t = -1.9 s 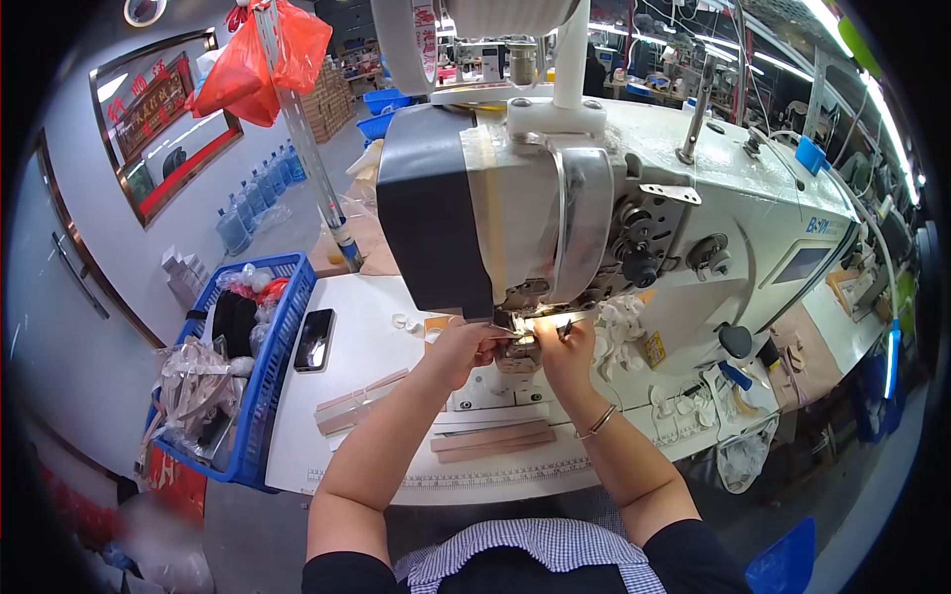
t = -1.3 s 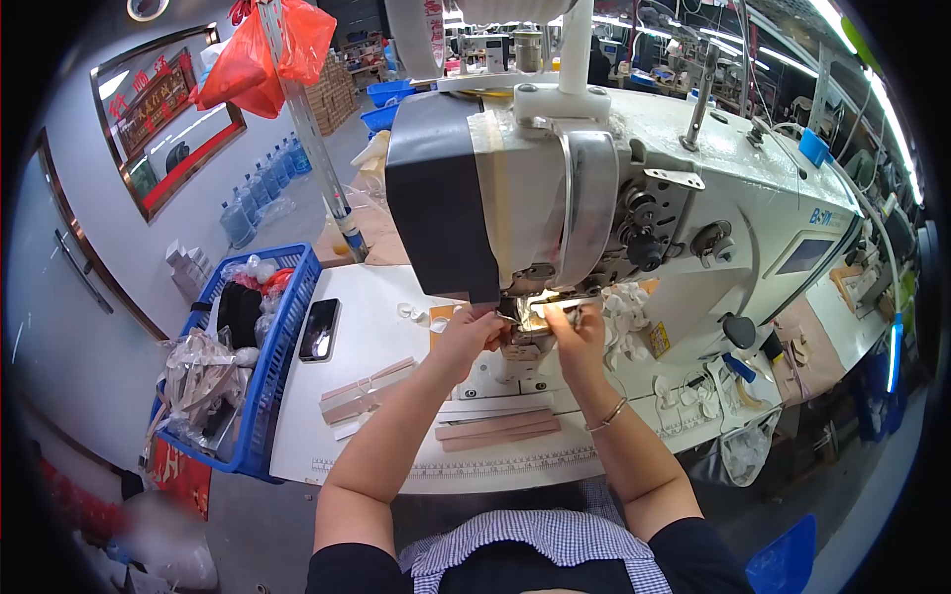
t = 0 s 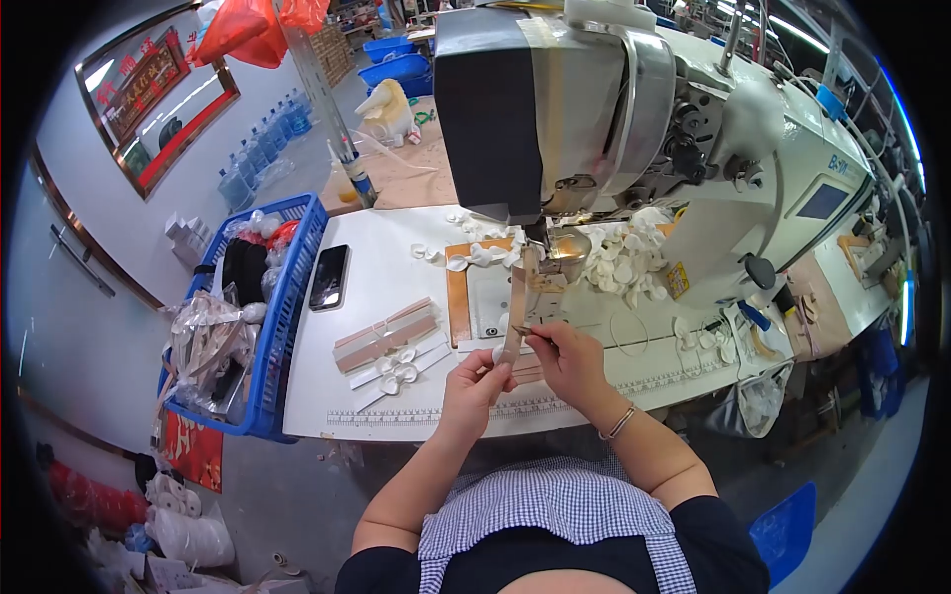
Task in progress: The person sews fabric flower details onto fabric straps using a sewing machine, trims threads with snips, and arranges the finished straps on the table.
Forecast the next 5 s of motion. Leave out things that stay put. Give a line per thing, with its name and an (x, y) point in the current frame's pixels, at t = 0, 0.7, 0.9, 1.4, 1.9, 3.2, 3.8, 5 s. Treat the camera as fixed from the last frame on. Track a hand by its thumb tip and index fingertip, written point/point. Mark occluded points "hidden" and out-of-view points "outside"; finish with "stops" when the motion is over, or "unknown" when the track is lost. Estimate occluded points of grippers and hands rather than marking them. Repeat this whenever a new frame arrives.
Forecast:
thread snips: (535, 336) (572, 364) (599, 367) (602, 376) (629, 371) (690, 321) (662, 334) (616, 356)
pink-backed strap with white flower: (514, 319) (380, 344) (355, 330) stops
white fabric flower: hidden hidden hidden hidden hidden (671, 341) (626, 356) (581, 361)
small bunch of white fabric flowers: (426, 254) (426, 254) (426, 254) (429, 254) (501, 280) (602, 331) stops
left hand: (506, 364)/(507, 358) (427, 380)/(414, 347) (394, 355)/(376, 330) (469, 232)/(464, 228) (506, 289)/(504, 284) (664, 363)/(661, 328) (607, 348)/(614, 340) (569, 360)/(569, 351)
right hand: (532, 341)/(540, 330) (563, 369)/(567, 355) (591, 375)/(597, 361) (594, 376)/(603, 363) (616, 369)/(624, 357) (688, 323)/(692, 321) (633, 339)/(632, 331) (593, 363)/(593, 363)

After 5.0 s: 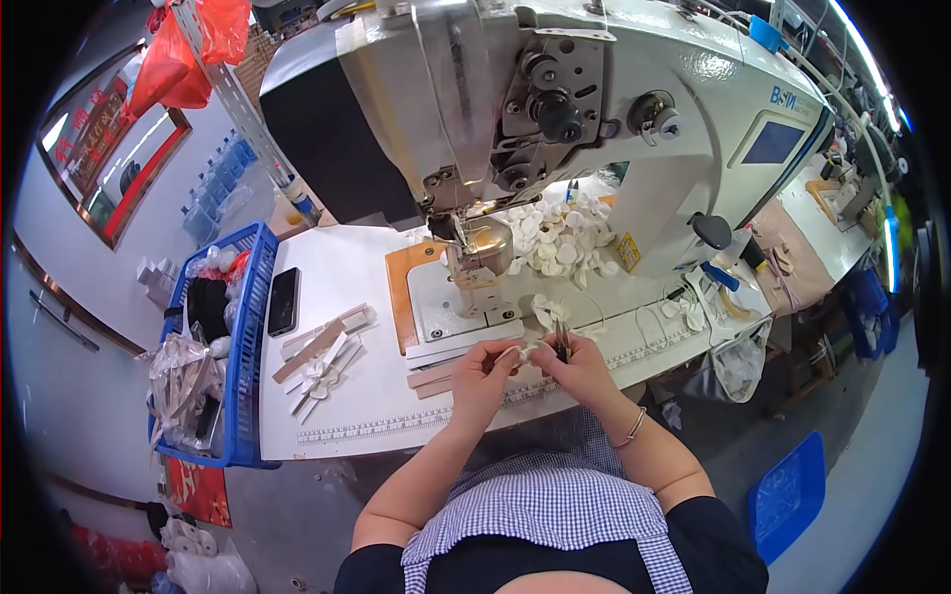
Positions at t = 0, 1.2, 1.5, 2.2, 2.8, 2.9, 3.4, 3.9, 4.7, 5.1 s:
thread snips: (562, 343) (588, 360) (570, 375) (494, 388) (491, 378) (490, 377) (488, 381) (499, 387) (509, 377) (514, 358)
white strap with pink back: (443, 359) (429, 320) (439, 334) (464, 373) (465, 380) (464, 381) (461, 397) (465, 403) (473, 393) (475, 375)
white fabric flower: (525, 353) (549, 382) (534, 396) (456, 413) (456, 406) (455, 406) (454, 407) (464, 409) (473, 397) (476, 379)
left hand: (511, 354)/(511, 344) (414, 358)/(417, 338) (429, 367)/(424, 343) (441, 399)/(455, 388) (443, 401)/(458, 394) (443, 402)/(458, 396) (453, 417)/(455, 403) (464, 418)/(469, 405) (468, 408)/(463, 397) (466, 389)/(460, 389)
right hand: (537, 354)/(539, 353) (566, 379)/(569, 373) (548, 395)/(549, 386) (472, 408)/(474, 398) (467, 400)/(471, 394) (467, 400)/(471, 393) (466, 403)/(476, 394) (484, 407)/(489, 395) (492, 395)/(497, 384) (496, 374)/(502, 367)

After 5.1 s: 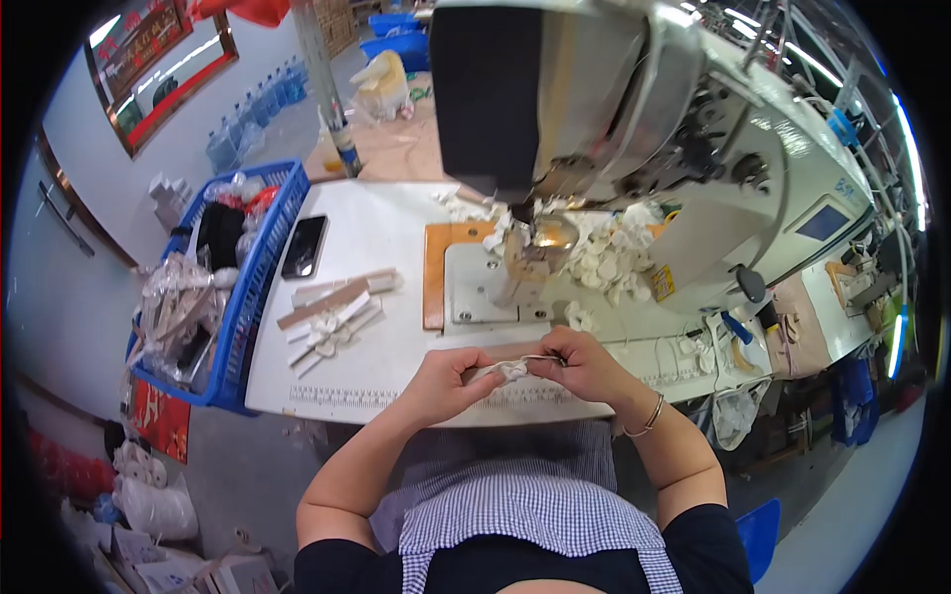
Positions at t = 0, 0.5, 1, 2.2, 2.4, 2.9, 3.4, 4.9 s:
thread snips: (551, 358) (590, 241) (594, 232) (598, 371) (600, 345) (592, 271) (589, 243) (541, 337)
white strap with pink back: (510, 367) (542, 244) (543, 234) (582, 293) (581, 338) (568, 260) (551, 231) (466, 237)
white fabric flower: (510, 371) (540, 245) (541, 234) (574, 314) (564, 356) (545, 274) (544, 234) (451, 259)
left hand: (499, 379)/(490, 377) (522, 236)/(520, 244) (518, 232)/(508, 231) (575, 334)/(580, 322) (565, 377)/(561, 368) (531, 274)/(521, 285) (524, 229)/(523, 237) (456, 268)/(461, 266)
right hand: (531, 371)/(537, 364) (563, 246)/(583, 250) (561, 229)/(563, 222) (580, 364)/(592, 353) (577, 349)/(571, 331) (559, 259)/(559, 261) (564, 226)/(566, 225) (525, 350)/(525, 316)

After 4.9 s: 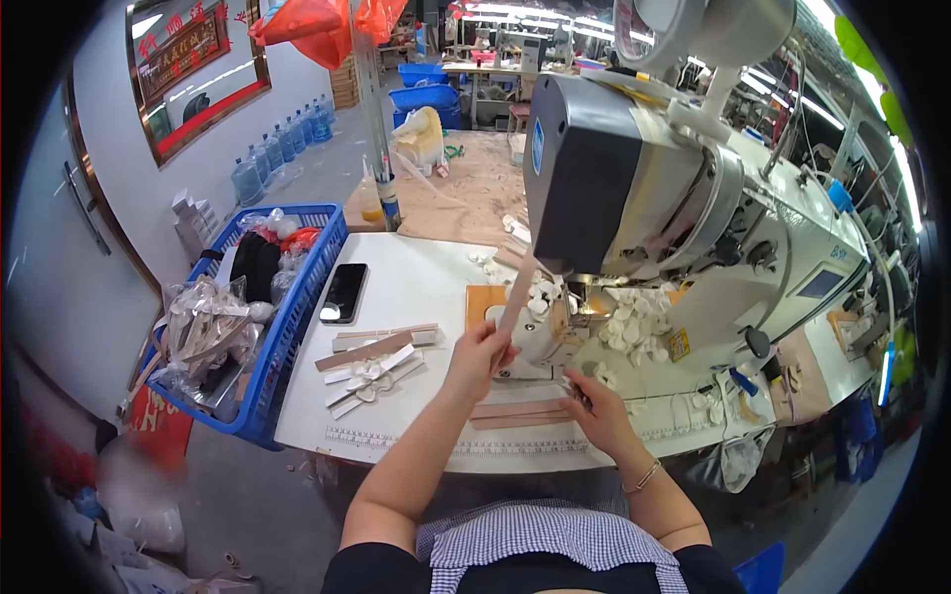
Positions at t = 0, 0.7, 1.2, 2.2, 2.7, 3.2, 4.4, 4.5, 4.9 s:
thread snips: (578, 394) (550, 381) (548, 387) (542, 405) (540, 410) hidden hidden hidden hidden
white strap with pink back: (516, 301) (538, 361) (544, 370) (527, 403) (527, 410) (459, 391) hidden hidden hidden
white fabric flower: (501, 321) hidden hidden (512, 412) (514, 415) (456, 398) hidden hidden hidden
left hand: (506, 329)/(509, 327) (508, 405)/(511, 396) (511, 412)/(514, 401) (486, 428)/(493, 418) (490, 432)/(498, 426) (429, 421)/(431, 409) (319, 305)/(308, 296) (311, 300)/(300, 291) (277, 292)/(266, 282)
right hand: (564, 405)/(565, 375) (546, 388)/(553, 372) (547, 394)/(553, 376) (541, 416)/(541, 400) (537, 418)/(538, 402) (578, 400)/(572, 398) unknown

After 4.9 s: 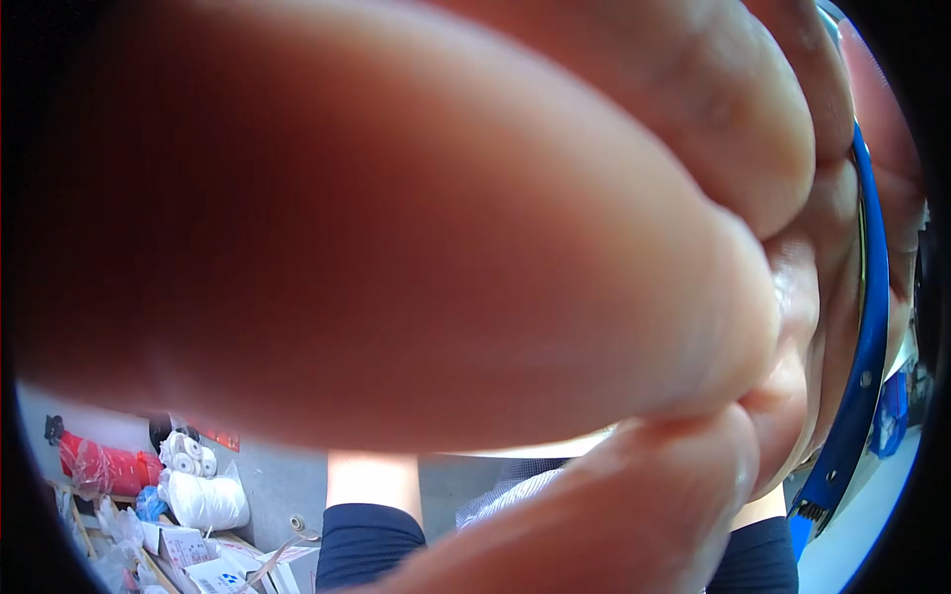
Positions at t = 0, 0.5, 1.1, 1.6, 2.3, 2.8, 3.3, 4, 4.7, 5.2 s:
thread snips: hidden hidden hidden hidden hidden hidden (676, 431) (748, 355) (705, 370) (707, 356)
white fabric flower: hidden hidden hidden hidden hidden hidden (740, 352) (739, 368) (705, 368) (703, 380)
small bunch of white fabric flowers: (736, 362) (736, 362) (736, 362) (736, 362) (736, 362) (736, 362) (736, 362) (734, 375) (691, 384) (705, 377)
left hand: (305, 260)/(288, 251) (262, 244)/(246, 234) (284, 258)/(270, 246) (296, 266)/(282, 250) (314, 296)/(304, 276) (343, 359)/(336, 338) (619, 464)/(625, 444) (698, 378)/(695, 354) (677, 364)/(677, 364) (669, 375)/(671, 359)

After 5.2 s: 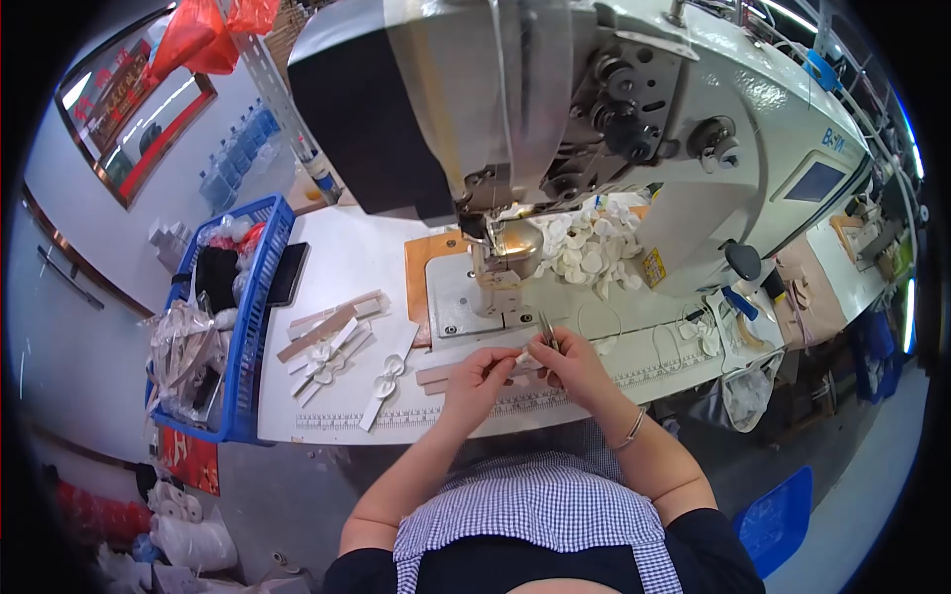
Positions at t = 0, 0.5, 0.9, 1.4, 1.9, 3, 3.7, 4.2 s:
thread snips: (548, 336) (551, 359) (565, 369) (625, 343) (607, 332) (547, 376) (536, 377) (536, 379)
white strap with pink back: (389, 377) (389, 377) (366, 370) (332, 379) stops
white fabric flower: (389, 377) (389, 377) (368, 367) (329, 380) stops
white strap with pink back: (453, 356) (453, 356) (453, 356) (484, 343) (498, 346) (479, 379) stops
white fabric flower: (526, 356) (513, 369) (520, 394) (578, 357) (562, 351) (484, 399) (477, 394) (487, 385)
small bunch of white fabric flowers: (557, 356) (582, 348) (602, 341) stops
left hand: (506, 358)/(510, 344) (504, 370)/(509, 364) (384, 391)/(385, 384) (465, 352)/(463, 344) (467, 360)/(468, 353) (473, 382)/(488, 374) (473, 384)/(491, 378) (482, 393)/(490, 378)
right hand: (532, 346)/(535, 349) (527, 363)/(531, 368) (549, 379)/(547, 381) (604, 354)/(602, 356) (586, 345)/(587, 347) (517, 391)/(524, 375) (506, 392)/(517, 383) (507, 388)/(518, 377)

